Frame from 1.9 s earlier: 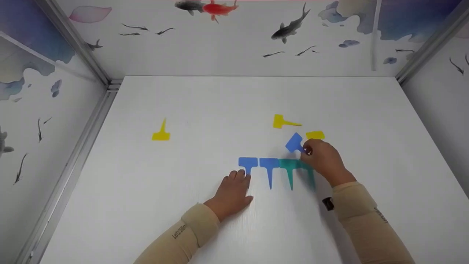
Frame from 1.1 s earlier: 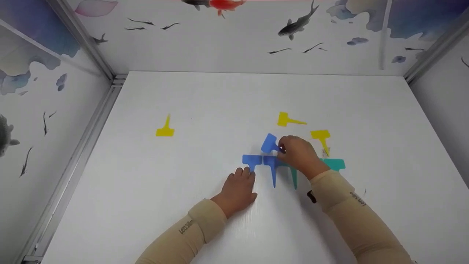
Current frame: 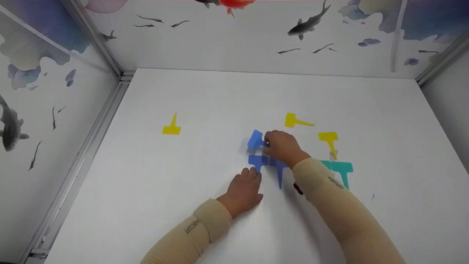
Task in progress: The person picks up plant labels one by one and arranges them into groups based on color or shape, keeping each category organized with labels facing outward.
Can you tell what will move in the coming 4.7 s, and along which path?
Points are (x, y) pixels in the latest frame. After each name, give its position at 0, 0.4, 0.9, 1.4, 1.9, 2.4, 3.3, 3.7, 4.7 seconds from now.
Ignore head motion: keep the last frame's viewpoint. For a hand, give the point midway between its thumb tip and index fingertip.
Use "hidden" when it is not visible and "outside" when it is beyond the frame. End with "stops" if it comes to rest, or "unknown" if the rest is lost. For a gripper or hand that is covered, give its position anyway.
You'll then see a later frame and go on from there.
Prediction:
blue T-shaped plant label: (257, 141) (249, 140) (246, 139) (248, 138) stops
left hand: (263, 184) (263, 184) (263, 184) (263, 184) (263, 184) (263, 183) (253, 170) (248, 163) (242, 147)
right hand: (268, 146) (260, 145) (257, 144) (258, 143) (261, 143) (262, 140) (265, 153) (265, 167) (262, 184)

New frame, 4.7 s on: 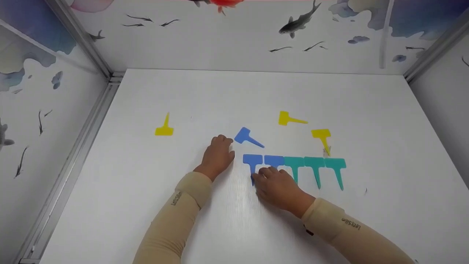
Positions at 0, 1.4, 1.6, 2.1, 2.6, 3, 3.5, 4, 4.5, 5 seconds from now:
blue T-shaped plant label: (245, 136) (248, 139) (249, 139) (241, 138) (234, 140) (234, 137) (232, 140) (228, 142) (225, 145) (223, 150)
left hand: (237, 146) (253, 136) (255, 136) (248, 137) (240, 136) (237, 134) (236, 136) (235, 139) (233, 140) (233, 145)

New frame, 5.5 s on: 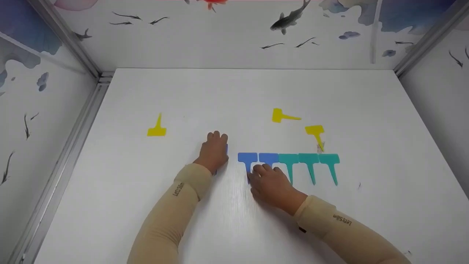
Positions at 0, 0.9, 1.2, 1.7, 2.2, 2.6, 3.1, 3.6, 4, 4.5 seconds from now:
blue T-shaped plant label: (218, 153) (222, 158) (224, 159) stops
left hand: (228, 148) (231, 154) (234, 154) stops

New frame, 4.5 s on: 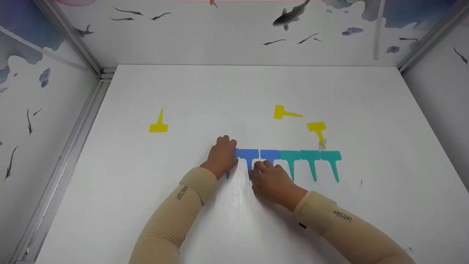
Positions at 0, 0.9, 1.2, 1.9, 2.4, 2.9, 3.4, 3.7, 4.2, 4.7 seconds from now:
left hand: (238, 152) (237, 152) (237, 152) (238, 152) (232, 152) (230, 160) (233, 166) (233, 168) stops
right hand: (255, 178) (255, 178) (255, 178) (254, 177) (260, 174) (270, 170) (271, 173) (273, 173) (279, 169) (291, 161)

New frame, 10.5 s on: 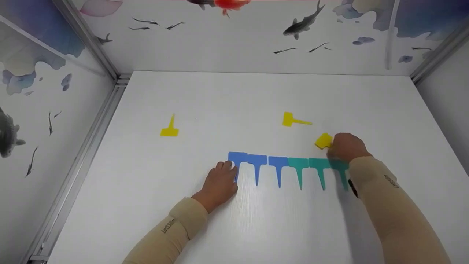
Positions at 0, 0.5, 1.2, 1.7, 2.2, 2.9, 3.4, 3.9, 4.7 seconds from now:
yellow T-shaped plant label: (326, 142) (326, 142) (316, 139) (300, 135) (285, 134) (268, 134) (260, 136) (251, 139) (245, 139)
right hand: (335, 152) (334, 152) (324, 147) (310, 143) (294, 142) (278, 142) (271, 143) (263, 145) (255, 146)

